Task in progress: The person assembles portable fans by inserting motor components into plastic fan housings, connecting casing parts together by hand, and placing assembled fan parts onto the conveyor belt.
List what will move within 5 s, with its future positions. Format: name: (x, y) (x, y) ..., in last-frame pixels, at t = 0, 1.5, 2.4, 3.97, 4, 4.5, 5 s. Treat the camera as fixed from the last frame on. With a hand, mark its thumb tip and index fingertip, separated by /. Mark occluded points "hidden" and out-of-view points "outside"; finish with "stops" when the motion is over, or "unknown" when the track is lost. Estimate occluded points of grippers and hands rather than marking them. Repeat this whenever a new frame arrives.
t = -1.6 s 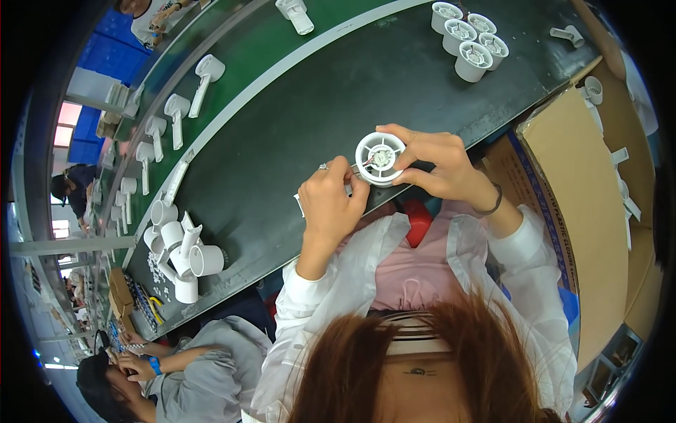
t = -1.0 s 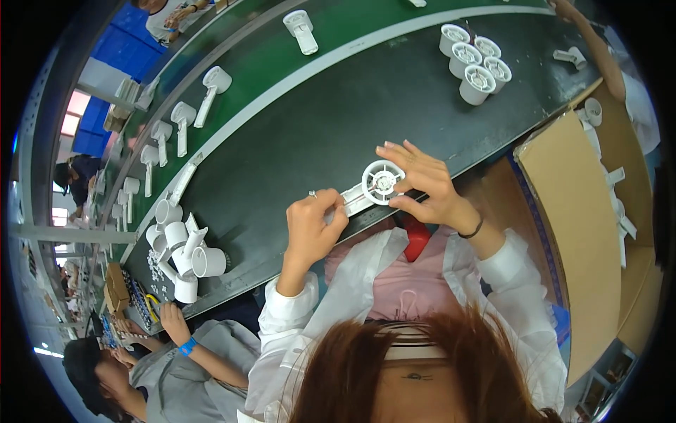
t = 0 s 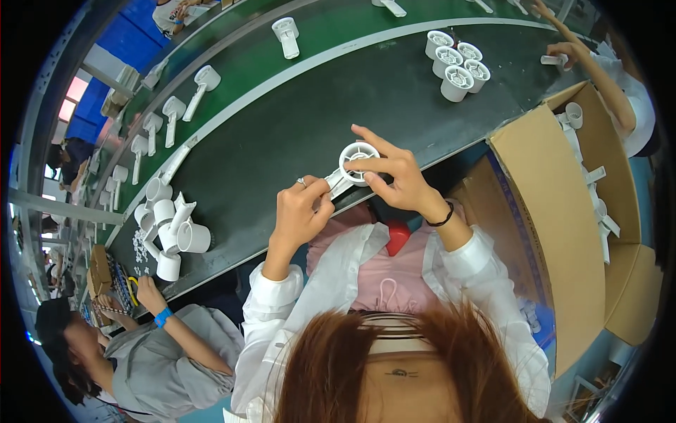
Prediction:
white fan housing with handle: (348, 172) (353, 179) (327, 72) (186, 93) stops
round white motor insert: (359, 162) (366, 173) (333, 61) outside stops
left hand: (325, 196)/(326, 193) (330, 201)/(330, 198) (310, 78)/(307, 86) unknown
right hand: (370, 176)/(353, 161) (372, 180)/(362, 168) (395, 145)/(405, 104) unknown

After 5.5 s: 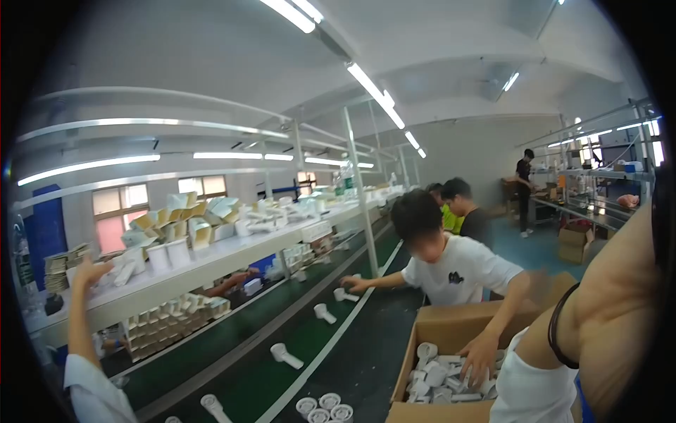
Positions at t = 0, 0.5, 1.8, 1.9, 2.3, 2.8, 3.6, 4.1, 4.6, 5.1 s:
white fan housing with handle: hidden hidden hidden hidden (70, 236) (121, 420) outside outside hidden hidden
white fan housing with handle: hidden hidden hidden hidden (111, 231) (242, 398) outside outside outside outside
left hand: (113, 264)/(94, 252) (113, 257)/(108, 252) (107, 266)/(103, 259) (103, 270)/(103, 265) (83, 238)/(86, 232) unknown
right hand: (529, 326)/(640, 186) (579, 412)/(653, 230) (110, 266)/(119, 257) (112, 271)/(120, 264) (105, 253)/(108, 233) outside outside outside outside outside

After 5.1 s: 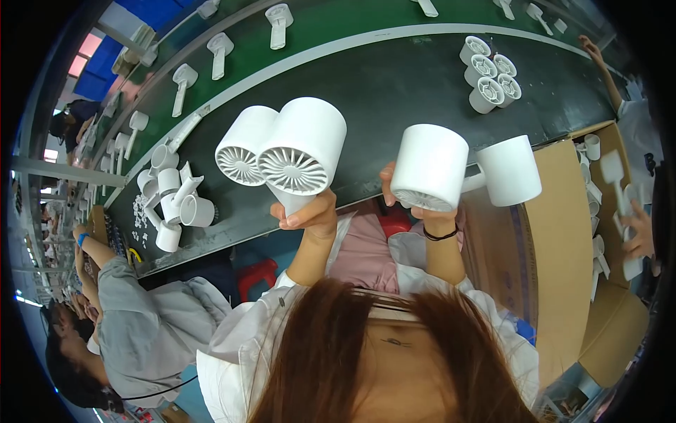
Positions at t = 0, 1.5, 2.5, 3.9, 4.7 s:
white fan housing with handle: (301, 157) (284, 157) (349, 186) (350, 162) (310, 162)
white fan housing with handle: (250, 152) (233, 154) (275, 200) (281, 186) (247, 186)
white fan housing with handle: (429, 170) (424, 157) (427, 89) (445, 120) (455, 185)
white fan housing with handle: (504, 172) (391, 121) (349, 95) stops
left hand: (281, 218)/(284, 168) (273, 218)/(282, 172) (272, 207)/(311, 185) (282, 228)/(298, 179) (284, 240)/(288, 168)
right hand: (417, 216)/(400, 156) (405, 174)/(413, 132) (395, 113)/(448, 83) (453, 145)/(416, 120) (444, 173)/(410, 157)

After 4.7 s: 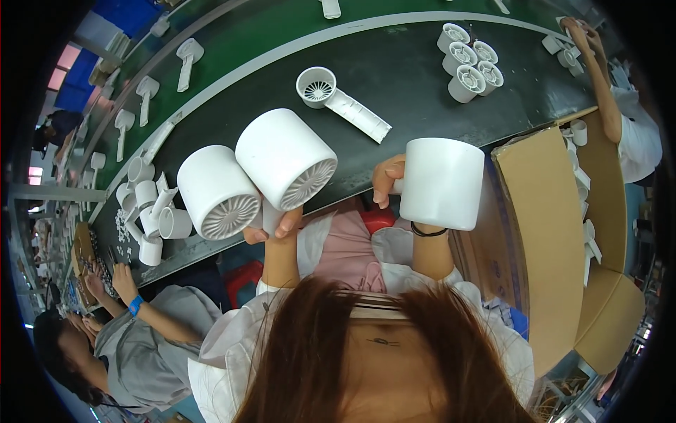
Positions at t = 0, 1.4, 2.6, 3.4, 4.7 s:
white fan housing with handle: (284, 166) (281, 140) (218, 152) stops
white fan housing with handle: (221, 196) (251, 123) (196, 166) (188, 171) (194, 170)
white fan housing with handle: (439, 184) (346, 131) (236, 136) stops
white fan housing with handle: (333, 98) (333, 98) (333, 98) (351, 19) hidden
left hand: (264, 248)/(261, 174) (301, 193)/(284, 158) (258, 171)/(226, 161) (268, 152)/(254, 144) (323, 175)/(310, 158)
right hand: (427, 170)/(390, 156) (365, 148)/(332, 151) (271, 158)/(260, 129) (383, 70)/(389, 37) unknown

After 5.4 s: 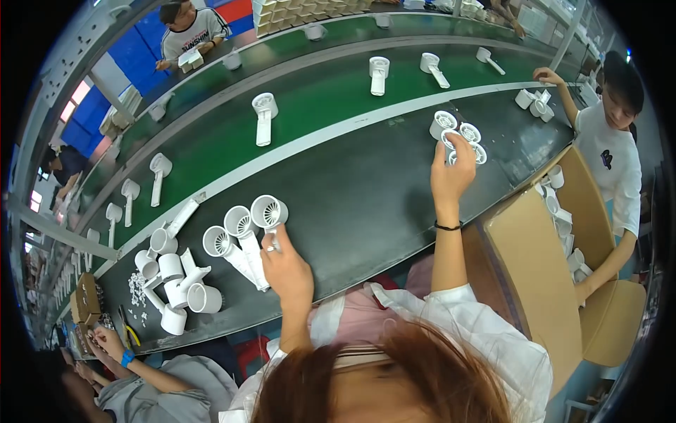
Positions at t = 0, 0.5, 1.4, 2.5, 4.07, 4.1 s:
white fan housing with handle: (271, 222) (335, 228) (342, 228) (359, 233) (348, 236) (348, 236)
round white motor insert: (457, 159) (462, 162) (401, 213) (395, 254) (430, 260) (429, 261)
left hand: (292, 251)/(282, 225) (319, 266)/(319, 235) (349, 253)/(352, 237) (367, 262)/(359, 232) (388, 275)/(378, 288) (388, 276)/(378, 289)
right hand: (443, 142)/(450, 133) (445, 166)/(462, 156) (397, 221)/(397, 194) (388, 273)/(380, 245) (414, 277)/(429, 252) (415, 278)/(428, 254)

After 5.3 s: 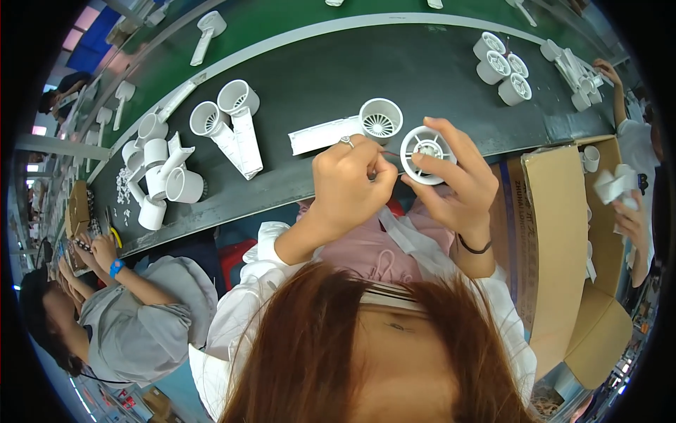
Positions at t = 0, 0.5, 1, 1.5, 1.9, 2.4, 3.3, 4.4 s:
white fan housing with handle: (359, 126) (366, 125) (375, 134) (378, 136) (385, 143) (381, 147) (373, 136) (372, 138)
round white motor insert: (427, 155) (408, 105) (399, 113) (396, 114) (386, 106) (387, 117) (378, 104) (392, 122)
left hand: (381, 160)/(377, 166) (355, 149)/(347, 119) (380, 149)/(372, 130) (374, 142)/(372, 137) (373, 137)/(369, 138) (367, 143)/(364, 139) (362, 134)/(358, 132) (359, 134)/(353, 136)
right hand: (411, 175)/(421, 155) (402, 126)/(404, 106) (392, 124)/(398, 107) (398, 128)/(396, 110) (393, 126)/(394, 110) (390, 141)/(399, 127) (384, 119)/(392, 105) (394, 142)/(405, 136)

